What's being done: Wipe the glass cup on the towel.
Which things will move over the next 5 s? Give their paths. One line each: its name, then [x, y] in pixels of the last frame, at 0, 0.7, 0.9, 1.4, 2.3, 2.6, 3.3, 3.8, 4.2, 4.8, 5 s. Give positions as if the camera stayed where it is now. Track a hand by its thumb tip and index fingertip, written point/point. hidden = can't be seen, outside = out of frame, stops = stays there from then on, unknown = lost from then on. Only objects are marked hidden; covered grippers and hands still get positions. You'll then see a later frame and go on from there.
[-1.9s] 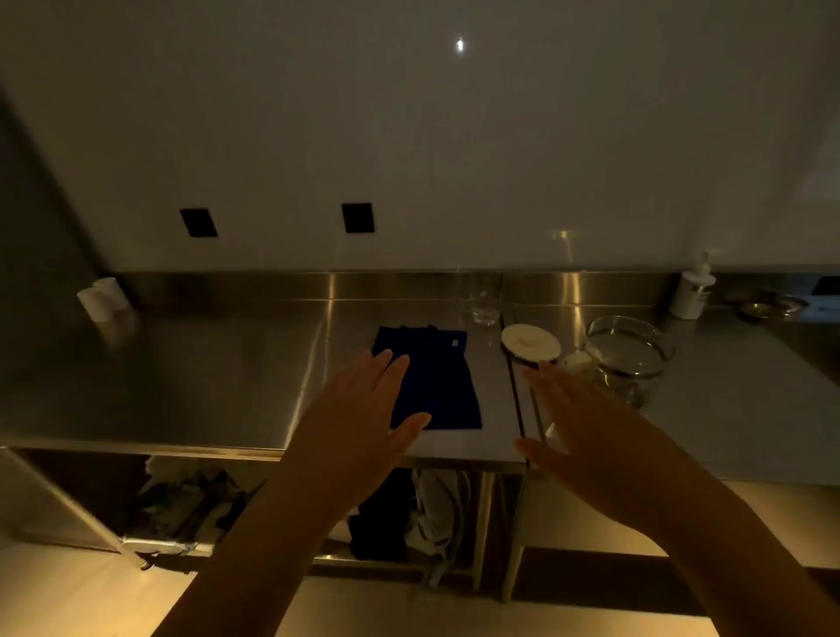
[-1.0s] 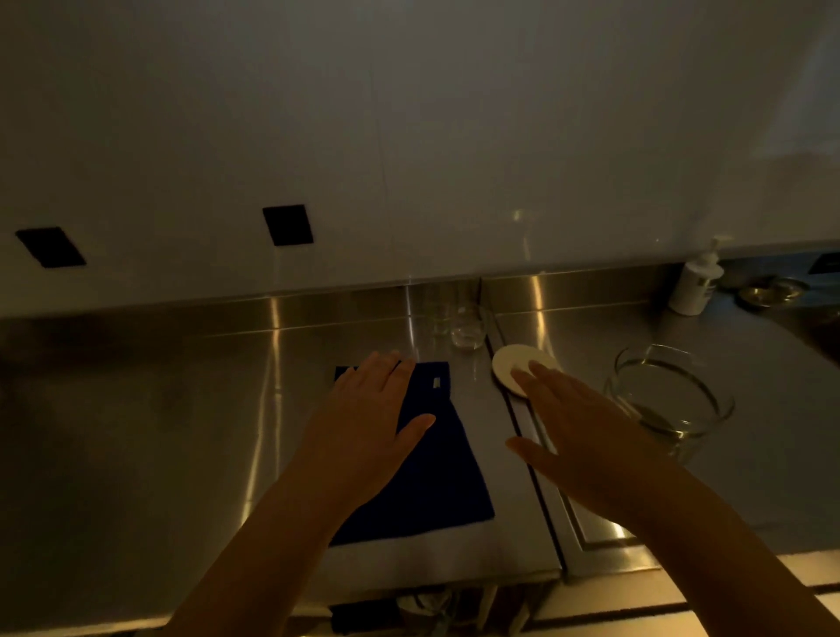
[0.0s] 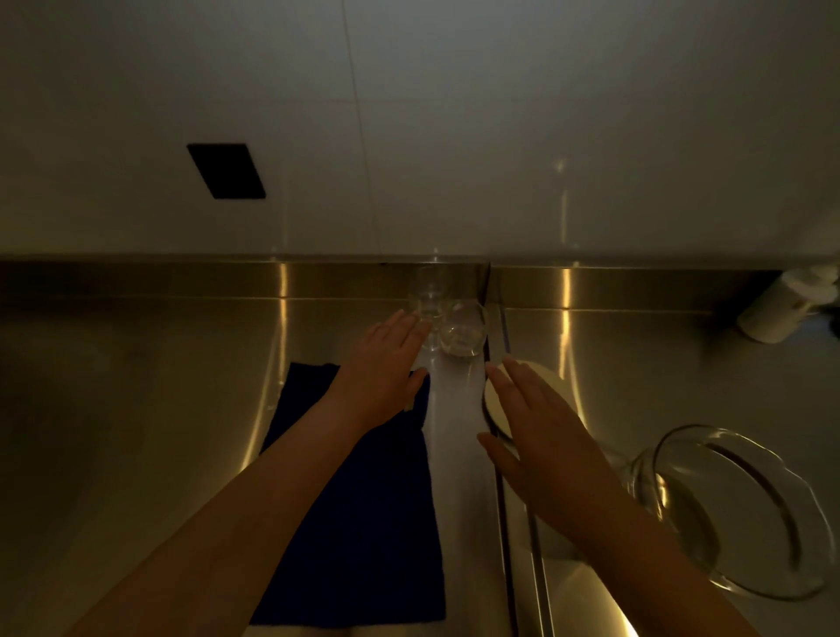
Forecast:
clear straight glass cup: [430, 299] [432, 312] [423, 309] [371, 327] [352, 423] [357, 448] [379, 466] [339, 436] [328, 416] [326, 393] [331, 373]
left hand: [427, 362]/[426, 310] [423, 318]/[442, 294] [411, 313]/[434, 297] [325, 352]/[346, 338] [307, 444]/[337, 390] [309, 488]/[331, 427] [350, 481]/[375, 421] [333, 458]/[340, 394] [320, 439]/[314, 376] [318, 410]/[321, 362] [325, 385]/[326, 344]
right hand: [471, 428]/[486, 354] [475, 427]/[501, 365] [439, 410]/[465, 353] [363, 379]/[399, 322] [311, 436]/[327, 374] [337, 470]/[351, 407] [368, 483]/[374, 429] [340, 460]/[324, 413] [322, 443]/[322, 399] [310, 411]/[304, 380] [323, 386]/[318, 356]

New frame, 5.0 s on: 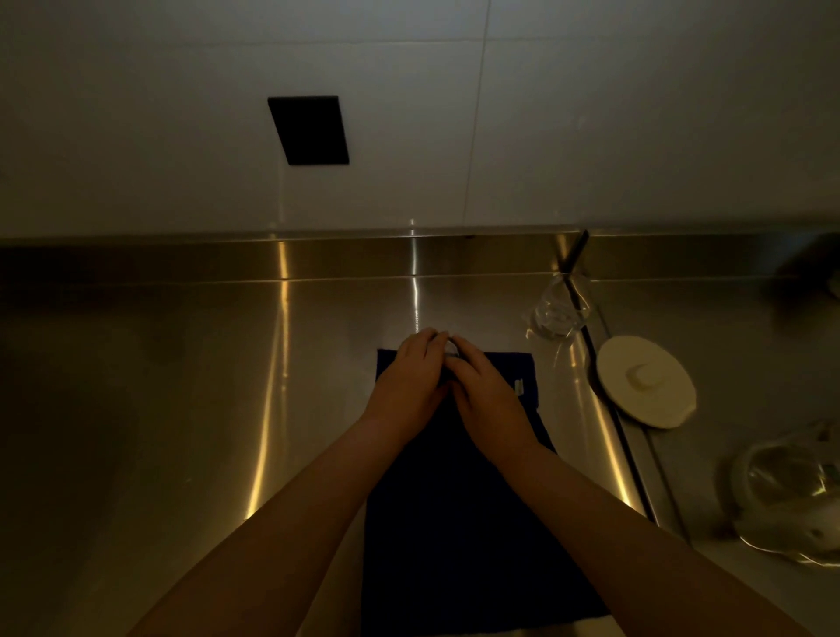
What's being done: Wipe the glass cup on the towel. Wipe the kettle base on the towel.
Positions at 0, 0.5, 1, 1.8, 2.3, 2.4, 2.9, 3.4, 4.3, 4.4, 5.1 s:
glass kettle with cream base and handle: [791, 490] [791, 490] [791, 490] [791, 490] outside outside [833, 495] [813, 491] [823, 520] stops
left hand: [448, 374]/[444, 329] [447, 385]/[445, 343] [579, 450]/[581, 394] [816, 587]/[794, 506] [801, 541]/[780, 511] [800, 539]/[783, 511] outside outside outside [831, 536]/[811, 469] outside/[815, 454]
right hand: [452, 376]/[442, 342] [465, 393]/[455, 355] [598, 456]/[597, 401] [827, 577]/[802, 503] [834, 570]/[802, 505] [830, 574]/[805, 507] outside outside outside [836, 547]/[814, 479] outside

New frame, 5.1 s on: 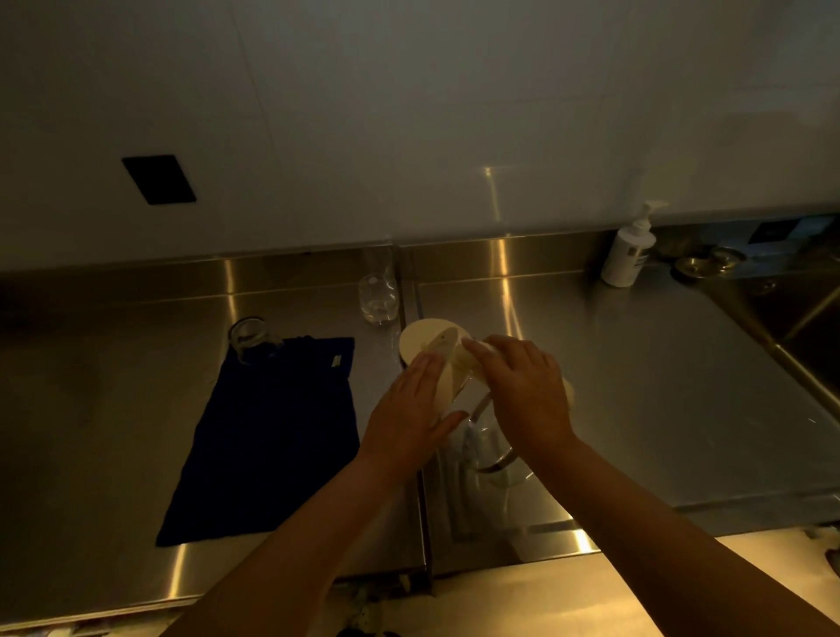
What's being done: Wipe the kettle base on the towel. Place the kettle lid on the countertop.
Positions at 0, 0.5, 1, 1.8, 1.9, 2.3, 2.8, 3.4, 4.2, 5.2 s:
clear rounded glass cup: [379, 299] [379, 299] [379, 299] [379, 299] [379, 299] [379, 299] [379, 299] [383, 289] [387, 297] [120, 272]
round cream kettle lid: [425, 339] [425, 339] [425, 339] [425, 339] [425, 339] [425, 339] [425, 339] [433, 343] [438, 342] [236, 275]
glass kettle with cream base and handle: [491, 407] [366, 384] [212, 381] [243, 385] stops
left hand: [466, 406]/[438, 345] [361, 397]/[323, 337] [228, 404]/[198, 345] [268, 429]/[273, 372] [268, 429]/[273, 373] [281, 410]/[285, 354] [365, 324]/[359, 279] [394, 299]/[364, 262] [397, 304]/[388, 276] [141, 295]/[129, 226]
right hand: [484, 400]/[472, 340] [367, 388]/[350, 331] [240, 362]/[206, 351] [288, 402]/[277, 379] [293, 404]/[281, 380] [306, 410]/[305, 382] [411, 359]/[417, 334] [424, 345]/[428, 328] [427, 349]/[422, 336] [245, 286]/[239, 265]

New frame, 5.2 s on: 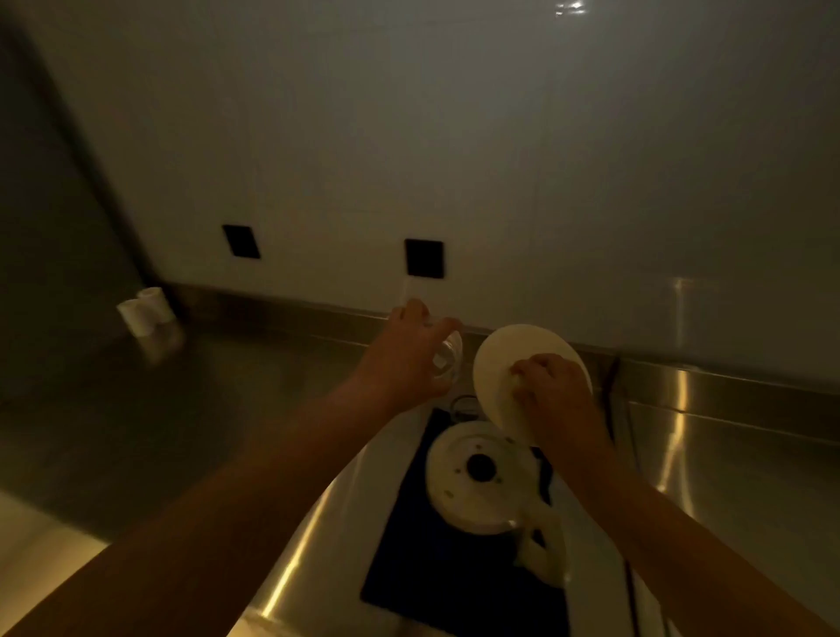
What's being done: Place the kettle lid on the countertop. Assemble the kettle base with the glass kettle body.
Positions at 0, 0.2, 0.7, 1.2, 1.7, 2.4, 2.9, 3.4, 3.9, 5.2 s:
clear rounded glass cup: [444, 357] [326, 377] [124, 452] [49, 427] outside [33, 383] [30, 389] [27, 389] [17, 394] [17, 394]
round cream kettle lid: [529, 381] [410, 395] [206, 454] [124, 418] [67, 415] [103, 377] [101, 378] [91, 376] stops
left hand: [452, 379]/[458, 320] [327, 413]/[335, 348] [120, 483]/[122, 417] [39, 440]/[38, 389] outside [8, 384]/[24, 352] [11, 383]/[18, 373] [3, 378]/[26, 366] [64, 368]/[92, 345] [428, 439]/[460, 406]
right hand: [524, 389]/[520, 366] [403, 437]/[401, 400] [181, 491]/[175, 441] [99, 439]/[90, 411] [38, 426]/[35, 403] [77, 376]/[82, 368] [77, 378]/[86, 370] [67, 372]/[81, 361] [101, 376]/[123, 358] [505, 559]/[533, 515]

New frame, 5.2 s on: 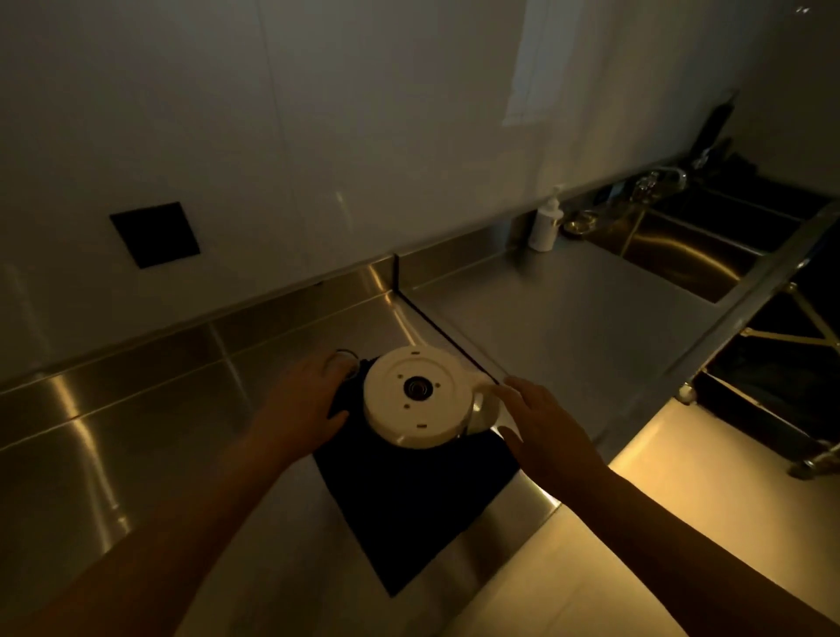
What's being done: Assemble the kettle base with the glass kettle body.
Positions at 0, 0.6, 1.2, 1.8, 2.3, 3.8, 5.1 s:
clear straight glass cup: [344, 366] [350, 360] [353, 362] [325, 397] [282, 516] hidden hidden
glass kettle with cream base and handle: [420, 401] [423, 396] [427, 385] [419, 398] [396, 435] outside outside
left hand: [351, 413]/[356, 361] [368, 381]/[361, 348] [364, 380]/[365, 353] [334, 406]/[334, 375] [283, 516]/[274, 467] unknown
right hand: [496, 428]/[489, 384] [476, 410]/[457, 368] [463, 394]/[445, 390] [455, 407]/[447, 390] [423, 426]/[411, 418] outside outside

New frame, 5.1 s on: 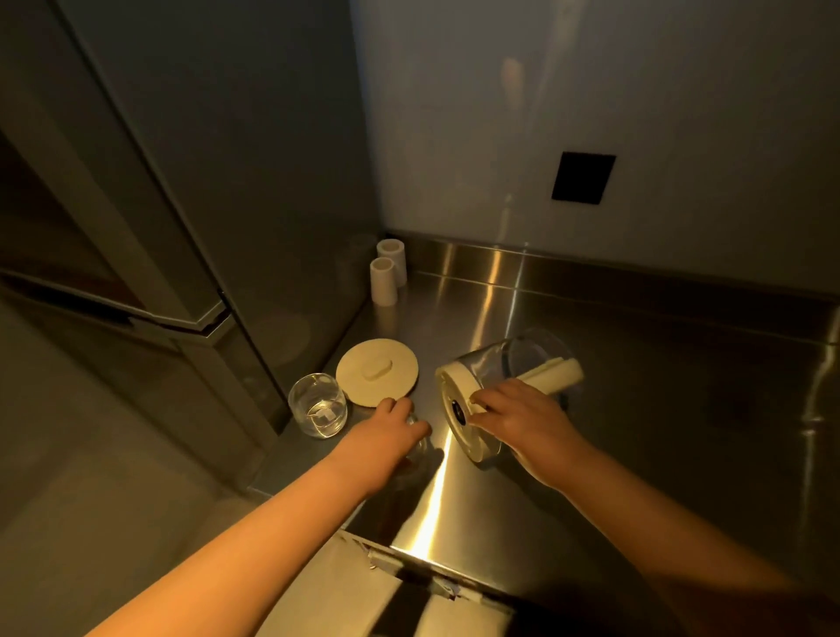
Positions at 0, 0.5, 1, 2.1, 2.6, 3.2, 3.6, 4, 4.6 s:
glass kettle with cream base and handle: [501, 391] [498, 392] [497, 388] [488, 369] [468, 380] [476, 390] [468, 374] [457, 357] [460, 355]
left hand: [404, 454]/[431, 415] [397, 471]/[434, 429] [411, 467]/[442, 427] [404, 467]/[438, 424] [403, 467]/[440, 425] [406, 466]/[439, 426] [409, 460]/[441, 418] stops
right hand: [508, 472]/[473, 426] [491, 426]/[491, 379] [471, 399]/[510, 372] [477, 437]/[502, 399] [494, 441]/[496, 402] [546, 467]/[516, 422] [541, 456]/[505, 413] [532, 437]/[495, 402] [525, 450]/[501, 422]

